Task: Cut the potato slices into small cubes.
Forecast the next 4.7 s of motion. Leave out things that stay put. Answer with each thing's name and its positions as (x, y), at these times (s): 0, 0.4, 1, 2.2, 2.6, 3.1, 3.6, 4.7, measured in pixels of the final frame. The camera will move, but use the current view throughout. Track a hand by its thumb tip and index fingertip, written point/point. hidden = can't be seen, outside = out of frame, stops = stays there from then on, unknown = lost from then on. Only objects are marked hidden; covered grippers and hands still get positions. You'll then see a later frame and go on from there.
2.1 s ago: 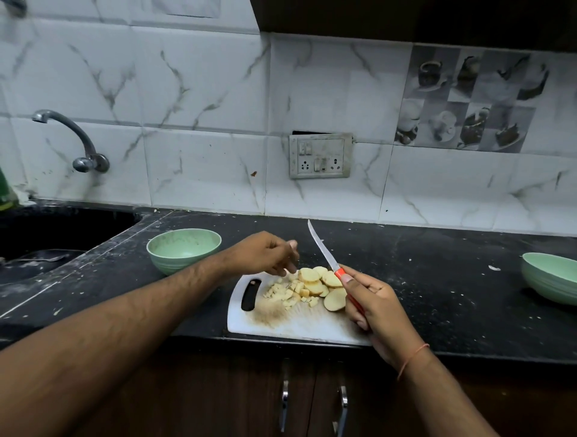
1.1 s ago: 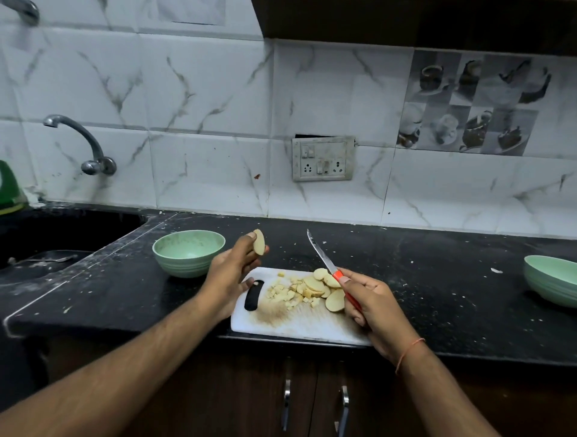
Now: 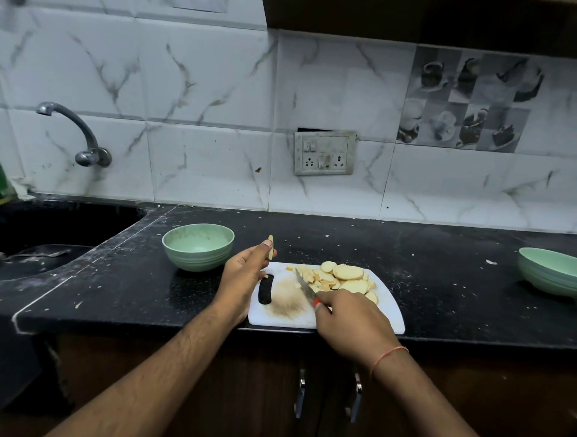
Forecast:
small knife with orange-red handle: (311, 296) (308, 301) (310, 294) (298, 289) (287, 283) (293, 287) (287, 294) (293, 300)
oval potato slice: (270, 247) (274, 248) (283, 282) stops
left hand: (268, 241)/(274, 248) (272, 244)/(276, 249) (285, 291)/(280, 258) (284, 296)/(280, 266) (284, 295)/(280, 268) (280, 295)/(277, 266) stops
right hand: (321, 301)/(319, 307) (319, 307)/(312, 310) (320, 299)/(316, 305) (305, 297)/(305, 298) (292, 300)/(292, 296) (298, 299)/(297, 302) (292, 312)/(291, 307) (302, 312)/(302, 312)

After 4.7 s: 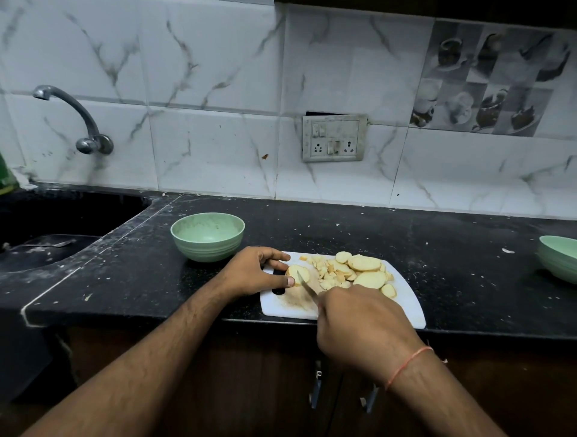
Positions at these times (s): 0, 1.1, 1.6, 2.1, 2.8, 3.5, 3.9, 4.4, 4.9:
small knife with orange-red handle: (312, 293) (312, 291) (298, 277) (315, 297) (328, 264) (330, 263) stops
left hand: (291, 283)/(288, 261) (290, 282)/(289, 262) (290, 281)/(290, 262) (290, 281)/(288, 265) (285, 279)/(302, 257) (302, 282)/(297, 264) (271, 278)/(284, 268) (286, 279)/(290, 263) (289, 275)/(289, 261)
right hand: (323, 305)/(321, 305) (323, 301)/(320, 302) (304, 290)/(302, 286) (328, 313)/(330, 319) (341, 270)/(326, 258) (341, 268)/(328, 259) stops

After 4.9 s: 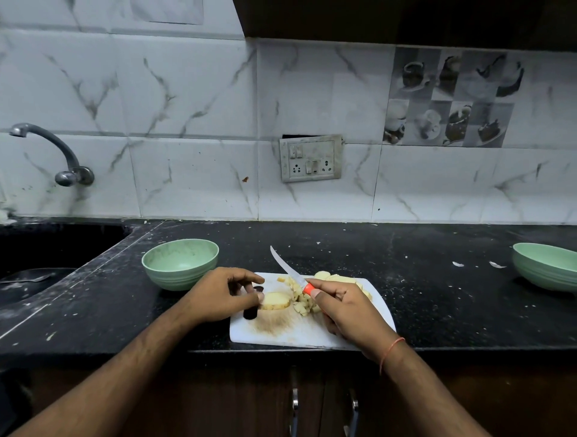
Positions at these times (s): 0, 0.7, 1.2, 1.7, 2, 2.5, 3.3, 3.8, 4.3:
small knife with orange-red handle: (303, 284) (304, 283) (303, 282) (295, 305) (292, 306) (284, 304) (284, 307) (279, 313) (272, 304)
left hand: (262, 299)/(262, 284) (280, 307)/(285, 283) (283, 303)/(284, 287) (271, 304)/(270, 291) (270, 305)/(268, 292) (272, 306)/(267, 293) (273, 306)/(267, 293) (273, 306)/(266, 294) (267, 308)/(263, 297)
right hand: (312, 287)/(300, 279) (313, 286)/(300, 278) (313, 287)/(300, 277) (306, 313)/(304, 311) (302, 318)/(301, 315) (292, 312)/(292, 313) (291, 313)/(289, 312) (289, 328)/(286, 321) (281, 316)/(280, 315)

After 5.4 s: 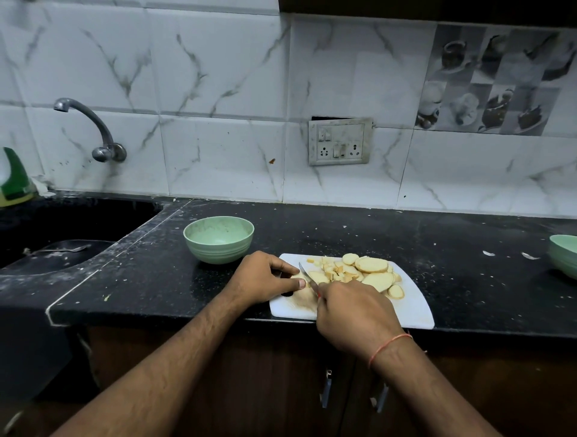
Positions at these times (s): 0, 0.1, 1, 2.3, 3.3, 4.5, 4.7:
small knife with orange-red handle: (314, 286) (310, 281) (322, 285) (329, 288) (338, 291) (352, 266) (353, 265)
left hand: (305, 284)/(298, 273) (304, 284)/(298, 274) (305, 284)/(300, 272) (294, 282)/(297, 275) (298, 279)/(297, 273) (327, 279)/(323, 266) (328, 274)/(323, 267)
right hand: (322, 291)/(317, 285) (320, 294)/(313, 285) (330, 288)/(326, 287) (339, 292)/(329, 277) (352, 299)/(339, 282) (364, 273)/(351, 257) (365, 273)/(352, 255)

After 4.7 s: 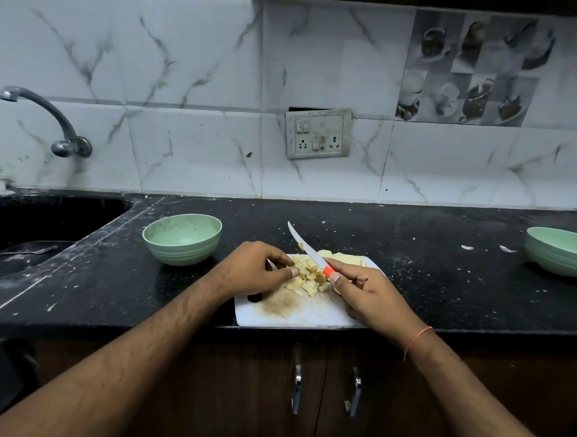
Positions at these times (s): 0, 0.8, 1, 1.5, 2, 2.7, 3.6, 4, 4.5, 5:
small knife with orange-red handle: (322, 264) (328, 261) (328, 261) (333, 256) (358, 244) (360, 245) (361, 246) (361, 245) (362, 246) (335, 255)
oval potato slice: hidden hidden hidden hidden hidden hidden (323, 268) (323, 265) (320, 251) (271, 254)
left hand: (298, 274)/(294, 266) (286, 269)/(291, 255) (275, 287)/(273, 279) (299, 268)/(302, 260) (290, 267)/(295, 265) (331, 269)/(317, 261) (328, 267)/(318, 263) (327, 254)/(323, 255) (321, 238)/(325, 234) (256, 252)/(272, 248)
right hand: (335, 273)/(322, 254) (337, 267)/(327, 253) (337, 267)/(326, 253) (343, 263)/(332, 251) (367, 254)/(356, 242) (369, 254)/(358, 241) (369, 253)/(357, 243) (368, 253)/(358, 243) (370, 253)/(359, 243) (344, 262)/(333, 248)

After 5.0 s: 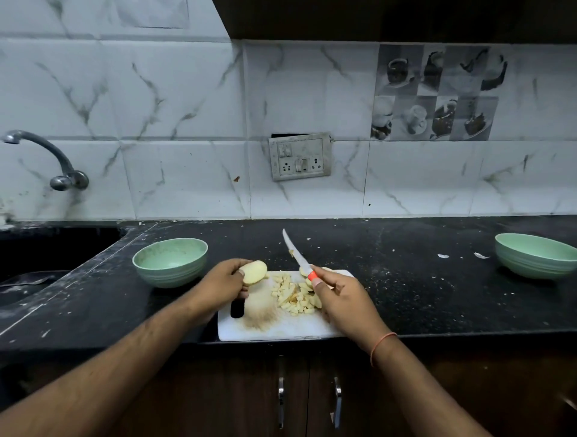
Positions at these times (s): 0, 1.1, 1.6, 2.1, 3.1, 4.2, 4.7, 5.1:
small knife with orange-red handle: (307, 270) (277, 285) (275, 291) (280, 295) (263, 295) (279, 311) (281, 314) (285, 312)
oval potato slice: (253, 272) (249, 280) (248, 290) (255, 288) stops
left hand: (239, 271)/(254, 267) (239, 275)/(246, 267) (246, 289)/(246, 278) (256, 296)/(249, 284) (258, 292)/(250, 290) (257, 292)/(255, 265) (265, 292)/(256, 276) (263, 294)/(260, 269)
right hand: (315, 276)/(305, 264) (286, 294)/(284, 287) (283, 299)/(283, 298) (287, 301)/(286, 292) (269, 304)/(266, 278) (283, 316)/(283, 308) (284, 321)/(287, 316) (290, 315)/(293, 319)

